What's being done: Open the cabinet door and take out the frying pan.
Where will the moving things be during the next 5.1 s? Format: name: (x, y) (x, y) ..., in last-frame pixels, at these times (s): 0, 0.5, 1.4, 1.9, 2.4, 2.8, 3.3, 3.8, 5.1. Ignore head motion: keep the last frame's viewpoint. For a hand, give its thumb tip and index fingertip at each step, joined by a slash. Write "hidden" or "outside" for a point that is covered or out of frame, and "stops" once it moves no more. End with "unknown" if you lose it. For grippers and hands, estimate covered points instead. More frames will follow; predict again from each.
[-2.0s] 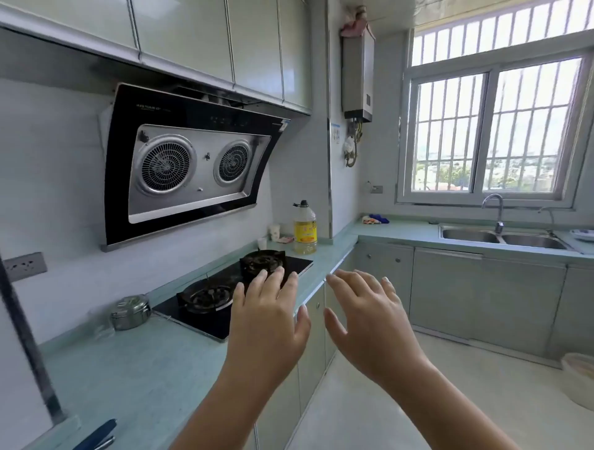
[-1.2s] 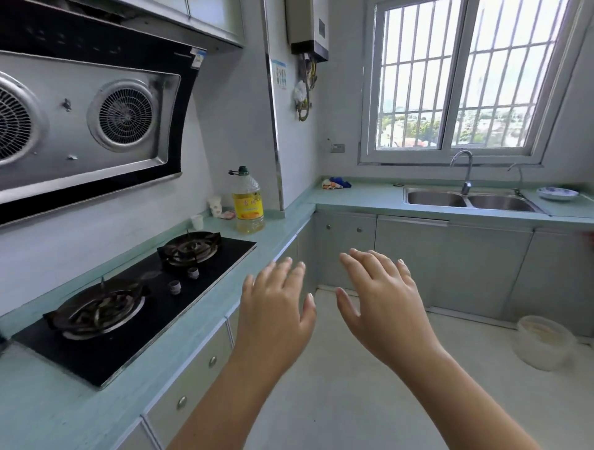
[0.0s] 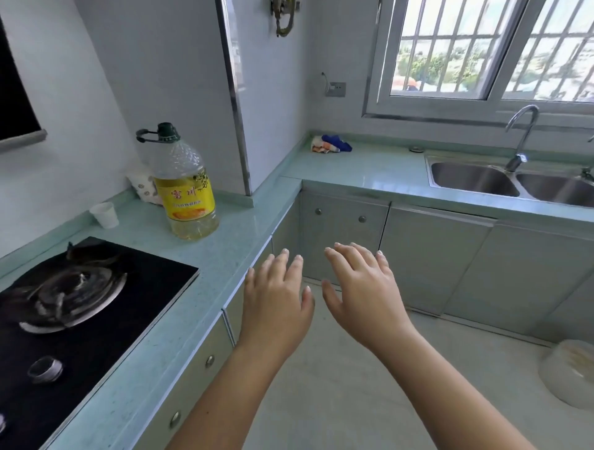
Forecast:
pale green cabinet door: (239, 302) (239, 302) (239, 302) (239, 302) (239, 302) (255, 302) (261, 303) (272, 313) (263, 369)
left hand: (305, 283)/(295, 253) (324, 230)/(314, 218) (251, 204)/(241, 197) (267, 236)/(261, 240) (261, 247)/(252, 256) (256, 248)/(248, 256) (268, 256)/(261, 260) (281, 263)/(272, 272) (285, 316)/(265, 332)
right hand: (327, 289)/(333, 258) (340, 218)/(340, 203) (265, 209)/(258, 196) (260, 237)/(249, 235) (254, 249)/(240, 248) (253, 250)/(239, 249) (254, 249)/(240, 251) (256, 252)/(240, 250) (270, 280)/(250, 276)

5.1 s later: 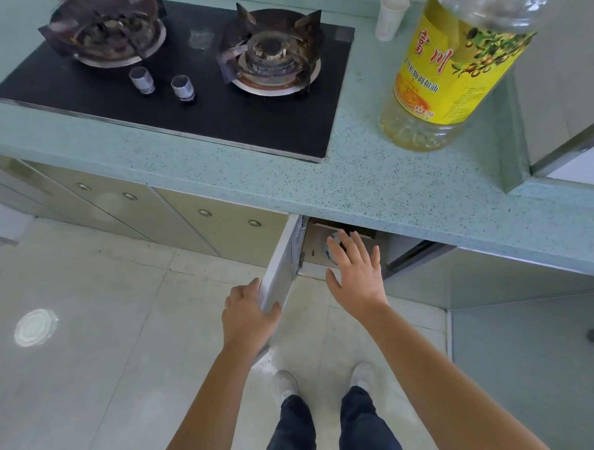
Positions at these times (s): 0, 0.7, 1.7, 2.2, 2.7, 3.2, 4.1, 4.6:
pale green cabinet door: (277, 283) (265, 293) stops
black frying pan: (353, 237) (353, 237) (353, 237) (354, 241) (353, 242) (356, 247) (366, 259) (376, 275)
left hand: (276, 302)/(256, 277) (341, 276)/(332, 261) (344, 246)/(336, 239) (348, 251)/(345, 241) (346, 257)/(343, 239) (348, 257)/(346, 240) (353, 290)/(350, 269) (364, 324)/(356, 298)
right hand: (329, 264)/(330, 232) (357, 272)/(359, 254) (347, 241)/(351, 233) (342, 239)/(347, 230) (340, 237)/(338, 237) (344, 238)/(342, 242) (346, 267)/(347, 274) (350, 297)/(353, 306)

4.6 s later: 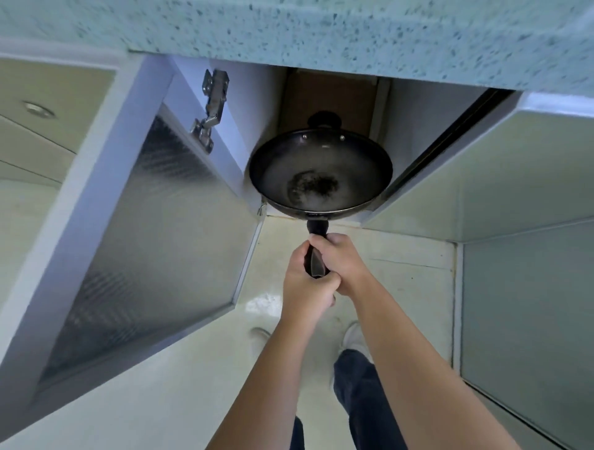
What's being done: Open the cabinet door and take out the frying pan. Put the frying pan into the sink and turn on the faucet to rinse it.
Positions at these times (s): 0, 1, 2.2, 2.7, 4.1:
black frying pan: (320, 174) (349, 304) hidden hidden hidden
left hand: (329, 279)/(319, 238) outside/(342, 410) unknown
right hand: (310, 237)/(314, 250) (315, 387)/(318, 439) unknown

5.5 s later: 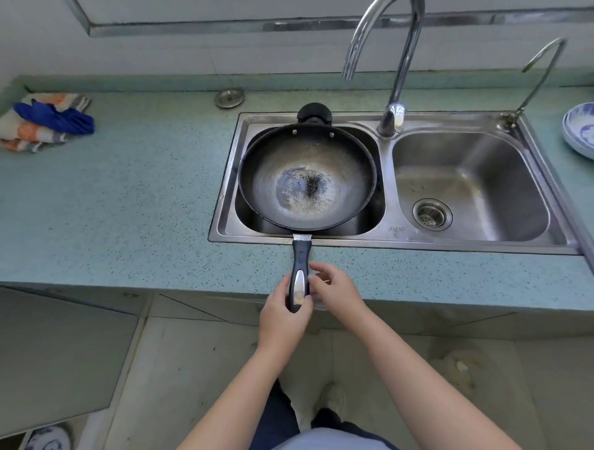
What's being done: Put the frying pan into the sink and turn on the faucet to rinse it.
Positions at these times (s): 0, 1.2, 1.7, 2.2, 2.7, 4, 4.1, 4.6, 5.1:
chrome faucet lever: (397, 116) (397, 116) (400, 110) (401, 103) (397, 113) stops
left hand: (310, 296)/(291, 270) (376, 184)/(370, 179) (380, 192)/(376, 190) (377, 197)/(373, 193) (326, 249)/(321, 237) (309, 294)/(295, 285) (310, 290)/(301, 288) (302, 294)/(301, 293) (312, 294)/(312, 289)
right hand: (308, 273)/(307, 262) (399, 152)/(402, 128) (400, 130)/(394, 120) (404, 136)/(399, 119) (360, 230)/(360, 206) (294, 265)/(297, 268) (292, 267)/(291, 270) (279, 269)/(287, 271) (293, 265)/(299, 264)

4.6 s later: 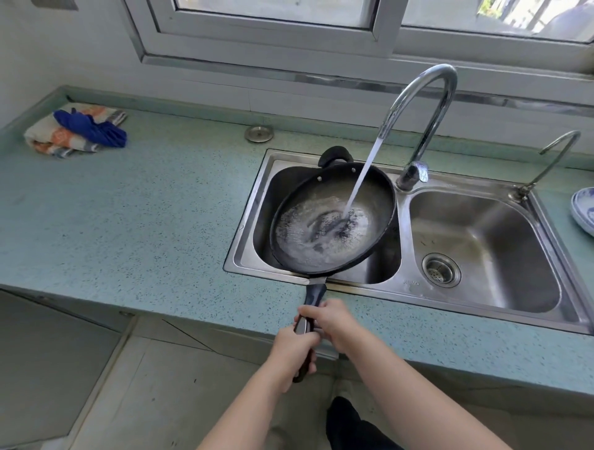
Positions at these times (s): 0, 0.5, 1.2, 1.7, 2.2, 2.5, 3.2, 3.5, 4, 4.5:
black frying pan: (332, 220) (332, 221) (326, 218) (327, 220) (327, 222) (327, 221) (338, 213) (339, 210) (337, 208) (348, 202)
left hand: (315, 340)/(316, 340) (326, 342)/(327, 338) (344, 342)/(328, 337) (342, 339)/(327, 336) (325, 339)/(321, 333) (316, 339)/(310, 326) (323, 347)/(322, 341) (319, 345)/(312, 337) (303, 333)/(303, 330) (317, 320)/(310, 326)
right hand: (294, 311)/(301, 314) (309, 308)/(315, 308) (326, 312)/(320, 315) (322, 309)/(316, 315) (304, 306)/(303, 308) (303, 305)/(296, 311) (323, 289)/(305, 301) (318, 289)/(306, 294) (305, 285)/(301, 295) (308, 281)/(308, 290)

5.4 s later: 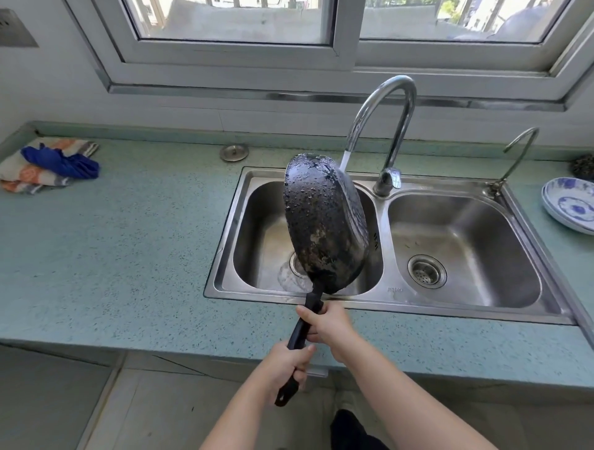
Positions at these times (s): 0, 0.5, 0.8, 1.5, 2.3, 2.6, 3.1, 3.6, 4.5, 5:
black frying pan: (325, 223) (319, 225) (318, 225) (324, 215) (330, 209) (330, 206) (325, 204) (321, 203) (327, 210) (328, 209)
left hand: (315, 349)/(307, 352) (311, 348)/(305, 357) (301, 346)/(300, 354) (318, 349)/(317, 351) (332, 329)/(329, 334) (329, 330)/(327, 333) (326, 331)/(320, 332) (320, 330)/(314, 333) (321, 333)/(322, 334) (326, 331)/(327, 334)
right hand: (296, 306)/(305, 311) (288, 310)/(302, 313) (286, 309)/(299, 314) (303, 302)/(324, 302) (307, 287)/(332, 289) (303, 286)/(330, 286) (300, 285)/(306, 289) (295, 284)/(304, 288) (307, 289)/(313, 297) (306, 286)/(315, 298)

